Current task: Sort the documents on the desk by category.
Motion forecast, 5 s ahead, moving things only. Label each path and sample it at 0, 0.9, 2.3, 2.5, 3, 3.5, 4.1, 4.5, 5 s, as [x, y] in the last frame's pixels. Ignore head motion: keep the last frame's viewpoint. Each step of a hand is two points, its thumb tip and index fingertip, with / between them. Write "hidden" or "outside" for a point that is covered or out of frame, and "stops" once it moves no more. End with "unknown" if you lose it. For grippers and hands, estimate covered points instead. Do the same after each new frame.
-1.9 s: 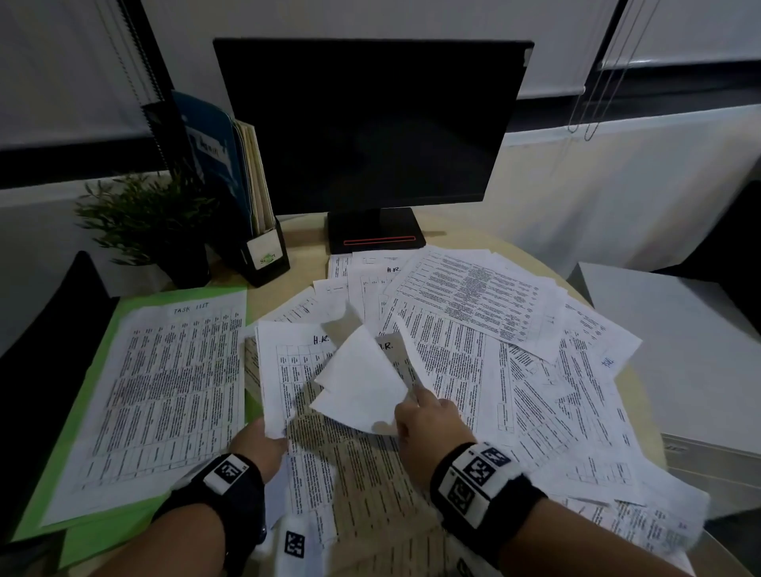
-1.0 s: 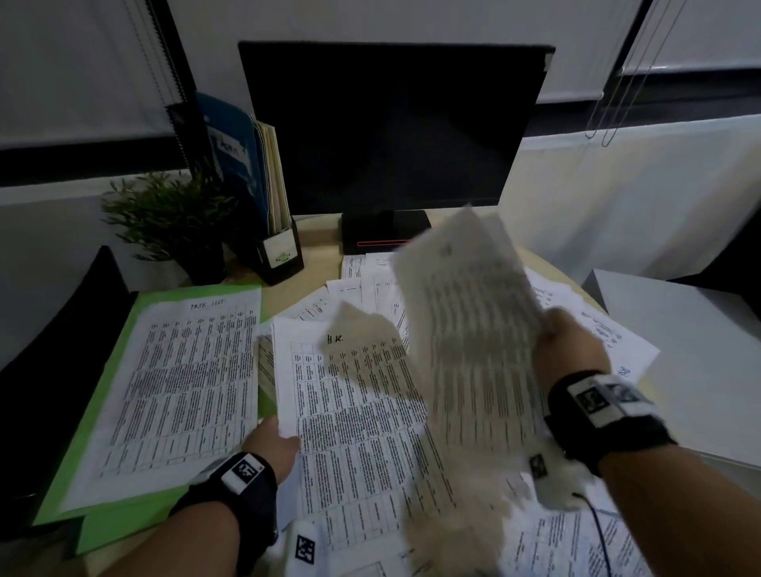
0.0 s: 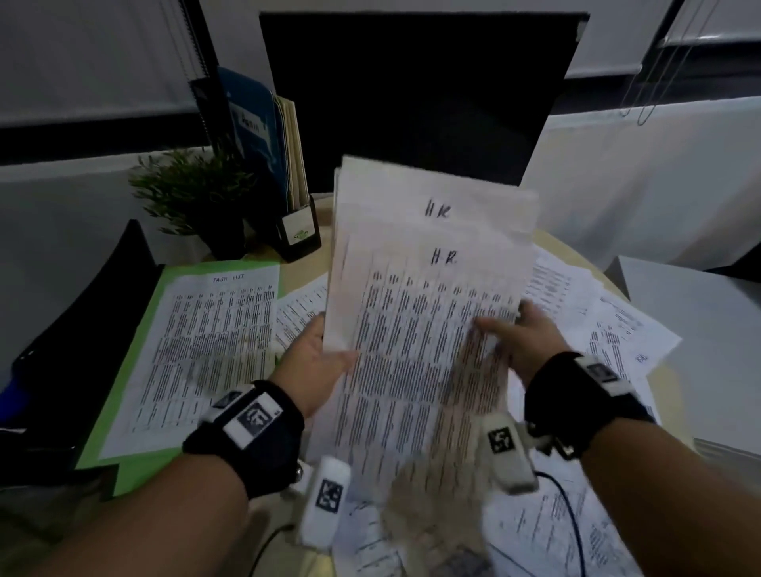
stack of printed sheets marked H.R.: [422, 345] [351, 331] [241, 451] stops
stack of printed sheets marked H.R.: hidden hidden [454, 363] [461, 372] [480, 407] [486, 430] [472, 421] [451, 430] [450, 423]
left hand: [354, 348]/[352, 315] [265, 291]/[268, 272] [414, 393]/[389, 382] [421, 430]/[397, 403] [421, 415]/[402, 418] [412, 405]/[391, 419] [407, 398]/[388, 396] [395, 414]/[365, 390] [388, 416]/[372, 397]
right hand: [465, 314]/[492, 305] [422, 320]/[431, 300] [512, 469]/[492, 415] [514, 423]/[527, 379] [516, 407]/[535, 381] [545, 411]/[543, 399] [532, 395]/[508, 381] [485, 400]/[486, 401] [479, 404]/[484, 399]

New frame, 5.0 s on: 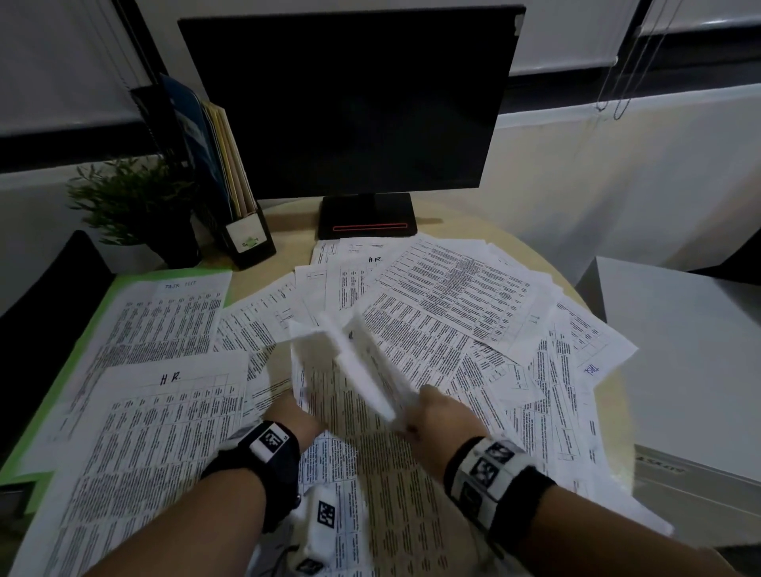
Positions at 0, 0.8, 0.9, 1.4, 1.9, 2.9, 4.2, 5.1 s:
stack of printed sheets marked H.R.: [375, 440] [360, 364] [341, 372] [189, 477] [165, 476] [146, 447] stops
stack of printed sheets marked H.R.: [422, 345] [422, 345] [422, 345] [422, 345] [422, 345] [414, 389] [354, 402] [352, 389]
left hand: [321, 430]/[310, 410] [304, 350]/[286, 336] [281, 348]/[266, 330] [89, 459]/[80, 455] [220, 407]/[203, 375] [350, 401]/[324, 366] [284, 399]/[282, 390] [292, 403]/[283, 393]
right hand: [400, 421]/[409, 415] [407, 346]/[424, 299] [378, 357]/[394, 308] [212, 462]/[241, 414] [327, 427]/[351, 384] [484, 449]/[447, 457] [411, 422]/[449, 365] [420, 351]/[411, 345]

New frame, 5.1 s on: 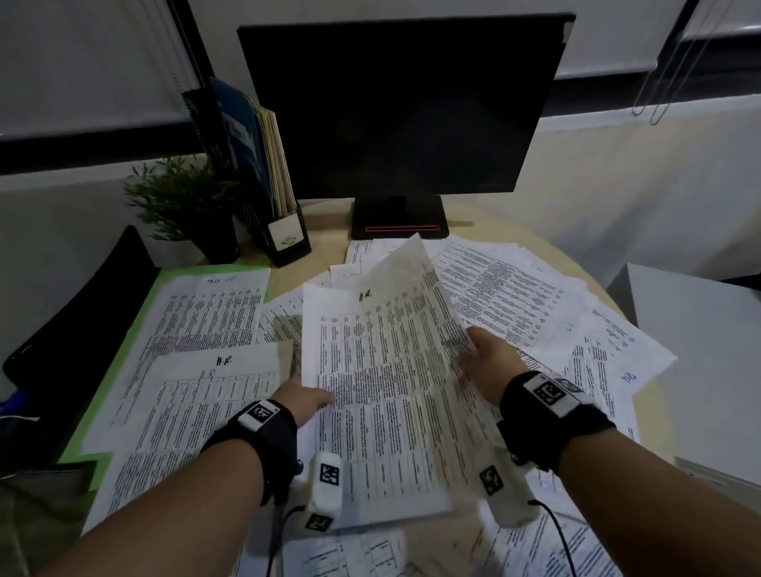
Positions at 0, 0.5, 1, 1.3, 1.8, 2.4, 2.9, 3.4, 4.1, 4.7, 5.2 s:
stack of printed sheets marked H.R.: [380, 387] [394, 375] [403, 377] [405, 378] [402, 368] [397, 416] [398, 422] [407, 422] [412, 431] [406, 428] [402, 426]
printed table sheet marked IT: [505, 297] [505, 297] [504, 292] [530, 294] [502, 338] [531, 286] [495, 293] stops
single printed sheet marked H.R.: hidden hidden hidden hidden hidden [528, 475] [528, 475] [526, 473] [523, 498] [453, 418] hidden
left hand: [332, 398]/[322, 388] [349, 379]/[338, 371] [355, 387]/[346, 382] [351, 386]/[345, 378] [352, 375]/[343, 362] [336, 413]/[326, 405] [337, 421]/[328, 408] [351, 408]/[325, 373] [357, 436]/[348, 413] [338, 421]/[336, 402] [341, 424]/[339, 407]
right hand: [463, 352]/[454, 346] [524, 347]/[552, 332] [553, 353]/[559, 348] [584, 360]/[585, 359] [572, 375]/[568, 379] [566, 343]/[574, 334] [536, 398]/[541, 383] [547, 408]/[529, 394] [532, 440]/[535, 431] [519, 381]/[491, 362] [459, 390]/[461, 370]

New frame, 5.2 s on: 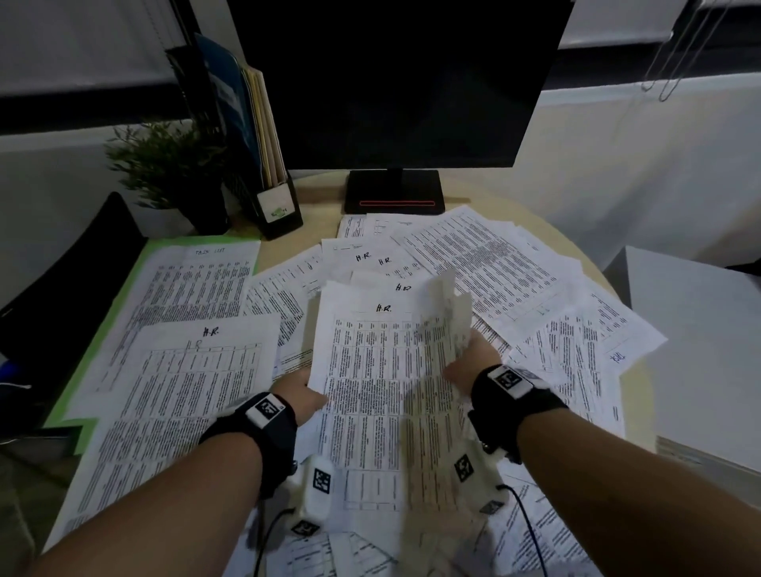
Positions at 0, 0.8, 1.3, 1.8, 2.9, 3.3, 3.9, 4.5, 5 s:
stack of printed sheets marked H.R.: [386, 399] [425, 226] [372, 267] [218, 424] [184, 413] stops
stack of printed sheets marked H.R.: hidden hidden hidden [432, 338] [432, 338] [405, 356] [394, 370] [440, 361] [434, 370]
left hand: [327, 396]/[326, 380] [364, 245]/[344, 218] [261, 244]/[229, 211] [129, 380]/[127, 358] [383, 363]/[349, 327] [348, 379]/[338, 377] [340, 363]/[329, 359] [364, 396]/[371, 385] [370, 394]/[370, 383]
right hand: [446, 366]/[449, 346] [489, 223]/[497, 191] [445, 256]/[448, 243] [265, 379]/[279, 349] [434, 421]/[426, 357] [479, 368]/[478, 326] [481, 381]/[497, 336] [485, 361]/[501, 354] [482, 377]/[502, 342]

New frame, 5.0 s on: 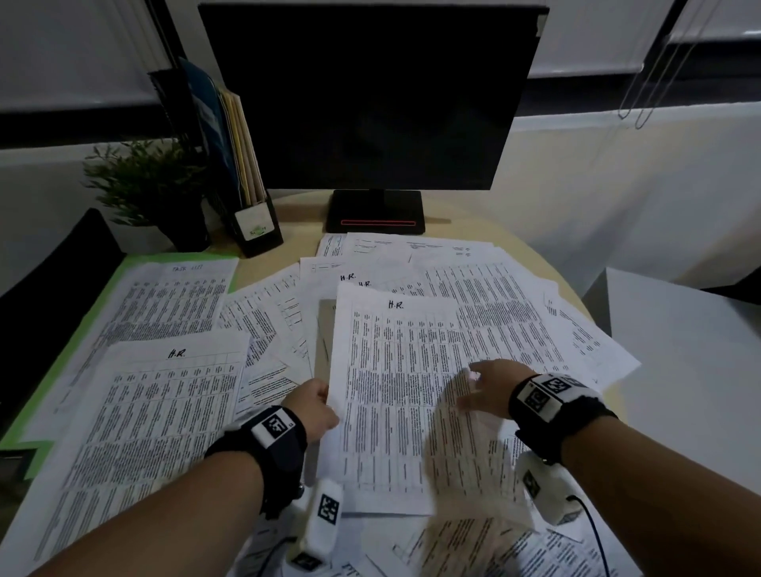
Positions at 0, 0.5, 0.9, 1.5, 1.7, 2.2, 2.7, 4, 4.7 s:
stack of printed sheets marked H.R.: [404, 393] [405, 340] [443, 375] [444, 377] [446, 375] [445, 377] [447, 377] [386, 410] [350, 417]
left hand: [337, 417]/[338, 406] [334, 377]/[343, 372] [354, 374]/[330, 371] [363, 360]/[329, 355] [367, 345]/[340, 347] [331, 352]/[310, 346] [345, 359]/[319, 332] [311, 378]/[303, 368] [286, 372]/[285, 358]
right hand: [450, 402]/[474, 365] [456, 348]/[477, 359] [492, 370]/[501, 369] [490, 368]/[499, 376] [488, 369]/[502, 377] [492, 368]/[507, 372] [489, 368]/[502, 375] [443, 403]/[461, 404] [428, 367]/[432, 353]

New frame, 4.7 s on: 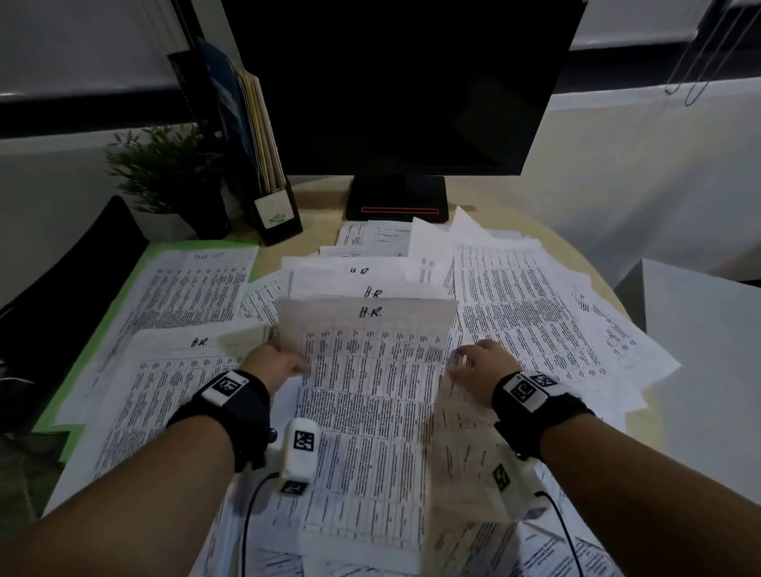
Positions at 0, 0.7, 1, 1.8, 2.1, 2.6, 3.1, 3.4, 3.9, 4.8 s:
stack of printed sheets marked H.R.: [369, 410] [351, 341] [343, 316] [208, 444] [199, 455] [173, 421] stops
printed table sheet marked IT: [523, 315] [523, 315] [523, 315] [523, 315] [523, 315] [523, 315] [492, 389] [485, 391] [435, 402] [410, 447]
left hand: [305, 365]/[304, 350] [273, 315]/[281, 294] [265, 297]/[273, 271] [123, 401]/[117, 380] [111, 407]/[107, 401] [297, 369]/[285, 350] [415, 396]/[387, 344] [430, 441]/[369, 348] [417, 434]/[367, 400] [418, 385]/[468, 350]
right hand: [451, 363]/[454, 348] [403, 368]/[414, 316] [382, 351]/[397, 325] [251, 411]/[263, 409] [233, 423]/[248, 422] [448, 380]/[465, 358] [476, 422]/[487, 420] [532, 425]/[577, 399] [525, 415]/[542, 414] [485, 410]/[476, 411]

